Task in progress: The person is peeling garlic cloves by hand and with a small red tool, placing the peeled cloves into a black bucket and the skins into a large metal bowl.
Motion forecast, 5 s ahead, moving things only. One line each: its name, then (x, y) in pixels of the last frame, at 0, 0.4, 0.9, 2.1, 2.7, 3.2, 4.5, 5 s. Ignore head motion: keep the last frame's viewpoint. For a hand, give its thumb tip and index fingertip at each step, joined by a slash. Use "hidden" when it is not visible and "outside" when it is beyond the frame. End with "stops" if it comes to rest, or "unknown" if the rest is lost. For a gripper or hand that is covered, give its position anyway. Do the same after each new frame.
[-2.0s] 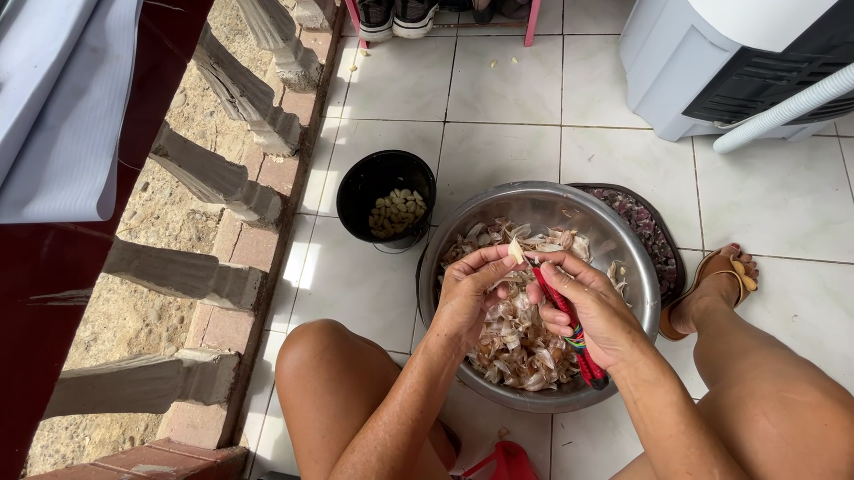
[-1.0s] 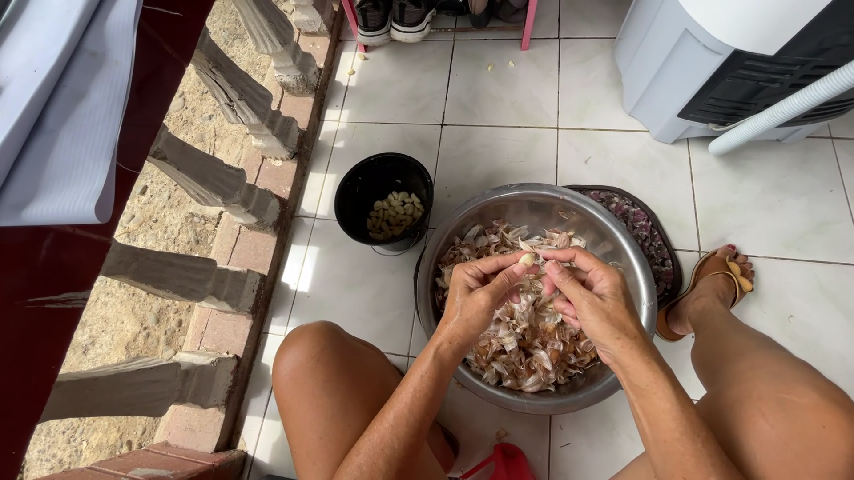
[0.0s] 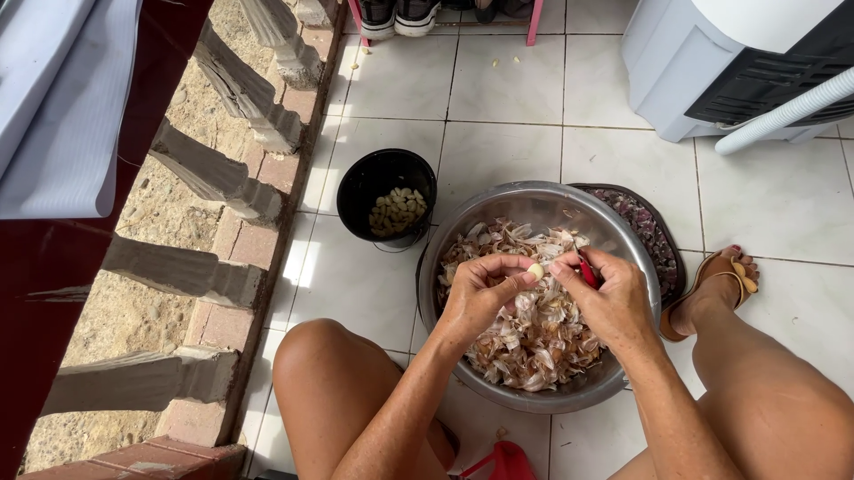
red utility knife: (588, 276) (593, 287) (559, 281) (529, 265) (551, 293) (569, 317) (583, 300) (578, 301)
garlic clove: (535, 271) (403, 193) hidden hidden hidden hidden hidden hidden
garlic clove: hidden (432, 241) (517, 265) (515, 253) (520, 259) (522, 259) (536, 267) (533, 276)
left hand: (536, 280)/(534, 266) (403, 220)/(422, 217) (511, 270)/(529, 242) (514, 256)/(513, 249) (524, 262)/(522, 254) (526, 262)/(526, 253) (538, 280)/(531, 262) (528, 281)/(534, 271)
right hand: (558, 265)/(557, 266) (556, 267)/(553, 268) (526, 272)/(528, 261) (536, 275)/(528, 249) (542, 268)/(531, 255) (550, 267)/(532, 256) (542, 272)/(544, 266) (544, 278)/(544, 277)

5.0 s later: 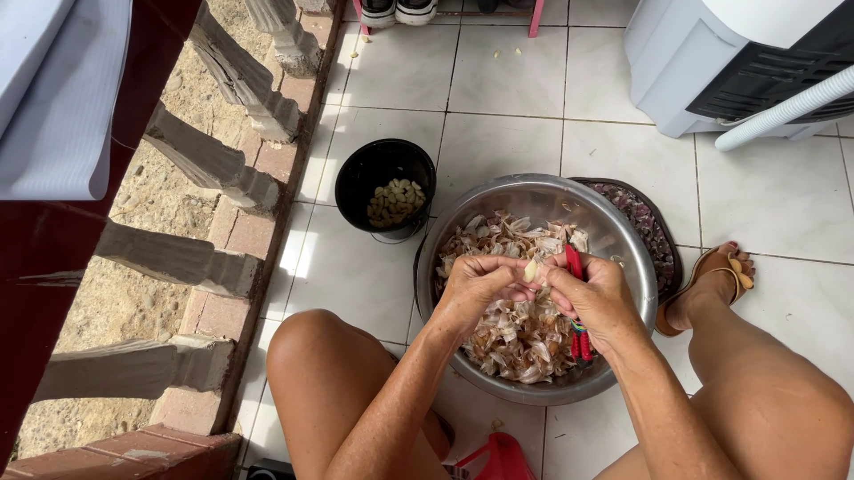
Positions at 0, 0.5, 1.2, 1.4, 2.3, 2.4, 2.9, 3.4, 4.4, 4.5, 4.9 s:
red utility knife: (576, 296) (582, 292) (570, 272) (569, 269) (573, 276) (578, 292) (576, 294) (567, 274) (576, 296) (589, 290) (575, 278)
garlic clove: (532, 271) (533, 264) (536, 268) (515, 252) hidden hidden hidden hidden hidden hidden hidden
small garlic clove: hidden hidden hidden hidden (533, 273) (535, 271) (533, 270) (533, 271) (529, 264) (522, 259) (536, 270)
left hand: (527, 275)/(533, 266) (531, 271)/(532, 254) (524, 266)/(536, 256) (509, 252)/(524, 245) (529, 280)/(533, 269) (534, 276)/(534, 267) (526, 273)/(530, 266) (522, 275)/(531, 267) (531, 277)/(527, 266) (529, 277)/(524, 263) (528, 277)/(533, 268)
right hand: (543, 272)/(544, 272) (548, 269)/(548, 261) (553, 268)/(552, 270) (554, 272)/(551, 274) (537, 274)/(542, 273) (545, 270)/(545, 272) (542, 270)/(544, 271) (533, 278)/(539, 277) (550, 265)/(550, 260) (553, 265)/(558, 247) (542, 275)/(547, 275)

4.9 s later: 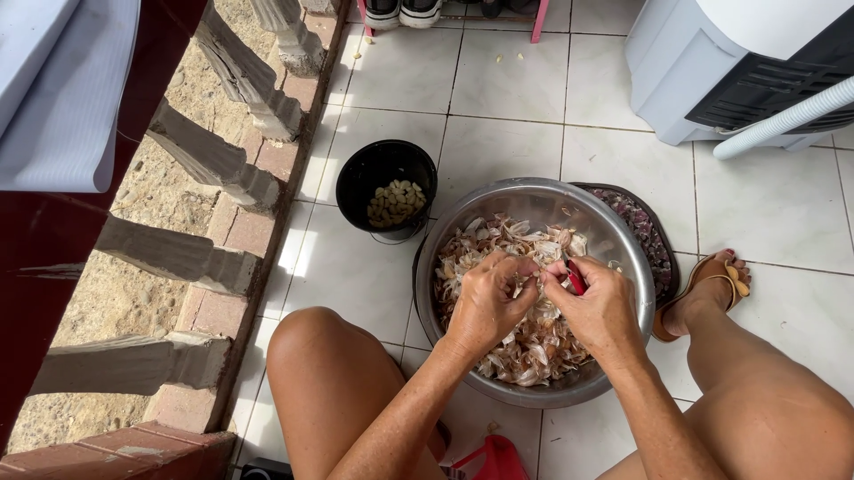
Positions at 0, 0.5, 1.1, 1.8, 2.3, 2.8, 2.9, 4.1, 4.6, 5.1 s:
red utility knife: (576, 280) (585, 269) (600, 308) (597, 313) (628, 309) (601, 243) (564, 257) (583, 274) (645, 275) (770, 289)
small garlic clove: (538, 272) (533, 264) (550, 281) (558, 283) (565, 275) (488, 268) (517, 263) (511, 302) hidden hidden
left hand: (530, 279)/(536, 270) (536, 275)/(536, 261) (556, 290)/(548, 279) (562, 292)/(556, 272) (557, 270)/(559, 258) (506, 248)/(505, 231) (519, 248)/(515, 231) (498, 268)/(514, 259) (373, 184)/(388, 198) (556, 250)/(554, 241)
right hand: (544, 277)/(549, 277) (553, 275)/(555, 275) (560, 286)/(554, 276) (565, 287)/(560, 288) (596, 276)/(587, 269) (573, 255)/(573, 239) (539, 274)/(535, 256) (550, 271)/(550, 257) (616, 265)/(608, 255) (727, 267)/(718, 259)

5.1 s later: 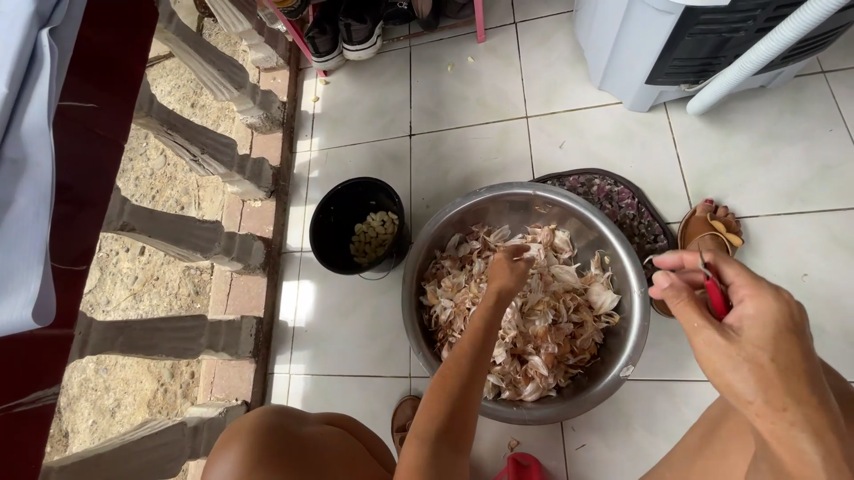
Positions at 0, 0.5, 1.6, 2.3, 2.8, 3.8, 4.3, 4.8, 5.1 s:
red utility knife: (715, 296) (700, 316) (617, 260) (522, 298) (505, 280) (577, 321) (535, 300) (552, 280) (553, 301)
garlic bulb: hidden (541, 259) (508, 243) (474, 266) (472, 273) (502, 306) (479, 302) (492, 270) (494, 267)
left hand: (534, 260)/(532, 249) (516, 304)/(520, 297) (496, 229)/(497, 227) (497, 296)/(472, 235) (491, 310)/(468, 250) (491, 289)/(511, 287) (512, 338)/(502, 287) (504, 292)/(494, 252) (497, 291)/(498, 252)
right hand: (666, 279)/(660, 269) (660, 305)/(658, 293) (594, 254)/(610, 229) (510, 304)/(506, 249) (501, 286)/(495, 262) (519, 299)/(520, 275) (509, 294)/(509, 295) (528, 268)/(524, 269) (533, 263)/(542, 267)

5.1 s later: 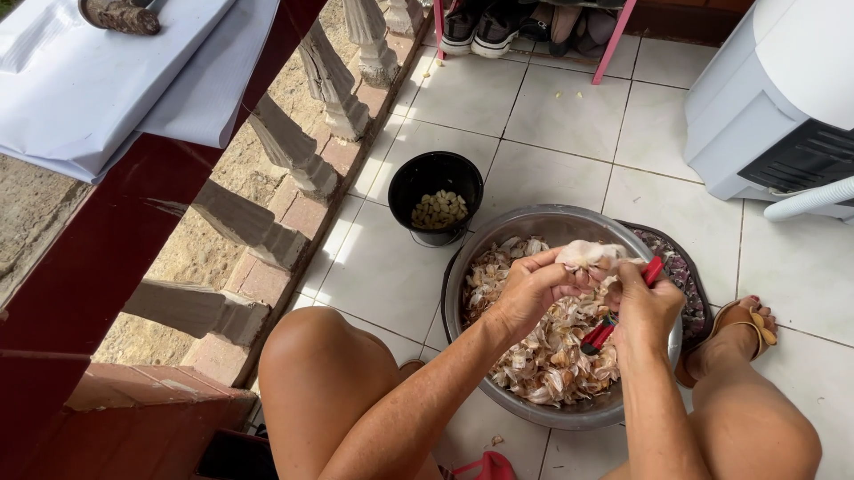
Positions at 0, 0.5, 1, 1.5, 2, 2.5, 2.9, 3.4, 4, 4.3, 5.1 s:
red utility knife: (623, 304) (627, 302) (652, 271) (615, 308) (627, 281) (616, 246) (632, 256) (610, 301) (599, 306) (588, 301) (584, 301)
garlic bulb: (580, 257) (580, 287) (601, 283) (543, 258) (556, 236) (576, 226) (539, 212) (547, 256) (546, 276) (541, 264) (541, 273)
left hand: (577, 277)/(586, 247) (574, 296)/(588, 280) (593, 333)/(606, 284) (562, 278)/(547, 239) (549, 248)/(563, 214) (586, 240)/(583, 224) (536, 228)/(556, 197) (567, 285)/(568, 220) (558, 298)/(577, 261) (554, 290)/(562, 246) (551, 298)/(554, 269)
right hand: (617, 266)/(625, 272) (591, 291)/(594, 273) (632, 259)/(631, 257) (586, 262)/(592, 245) (615, 228)/(615, 211) (581, 249)/(595, 268) (591, 258)/(593, 244) (566, 247)/(564, 254) (562, 256)/(567, 262) (542, 263)/(552, 265) (543, 276)/(548, 273)

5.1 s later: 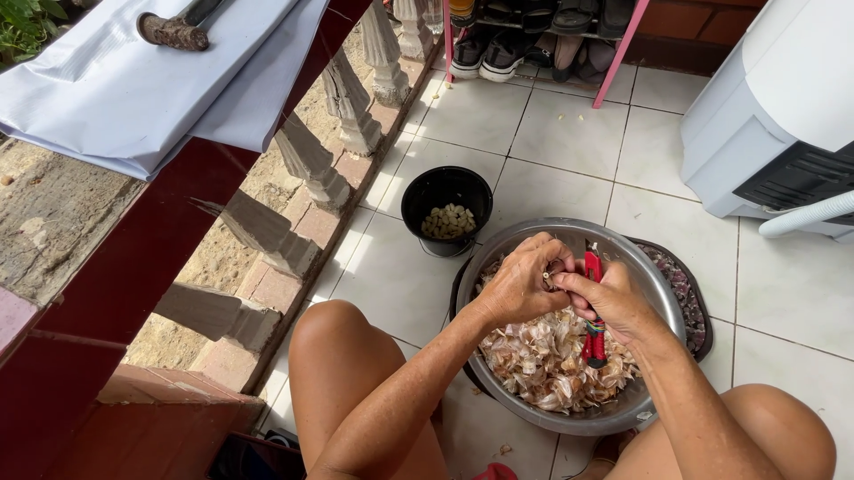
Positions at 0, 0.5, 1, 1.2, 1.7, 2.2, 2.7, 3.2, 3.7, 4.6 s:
red utility knife: (594, 304) (608, 317) (613, 309) (615, 299) (599, 282) (582, 262) (594, 283) (606, 303) (611, 314) (615, 302)
garlic bulb: (554, 276) (569, 285) (542, 255) hidden hidden hidden hidden hidden hidden hidden
yellowish garlic clove: hidden hidden (593, 270) (584, 253) (551, 241) (550, 239) (560, 240) (570, 240) (571, 247) (579, 265)
left hand: (564, 298)/(568, 271) (583, 314)/(586, 288) (570, 266)/(560, 246) (577, 262)/(566, 248) (557, 246)/(558, 239) (557, 248)/(553, 242) (566, 254)/(565, 242) (559, 248)/(560, 242) (572, 253)/(575, 235) (580, 281)/(577, 260)
right hand: (555, 280)/(559, 277) (571, 290)/(576, 288) (592, 275)/(584, 260) (596, 250)/(592, 243) (579, 262)/(568, 236) (567, 257)/(562, 227) (583, 252)/(571, 235) (600, 248)/(581, 231) (604, 255)/(591, 248) (582, 266)/(584, 266)

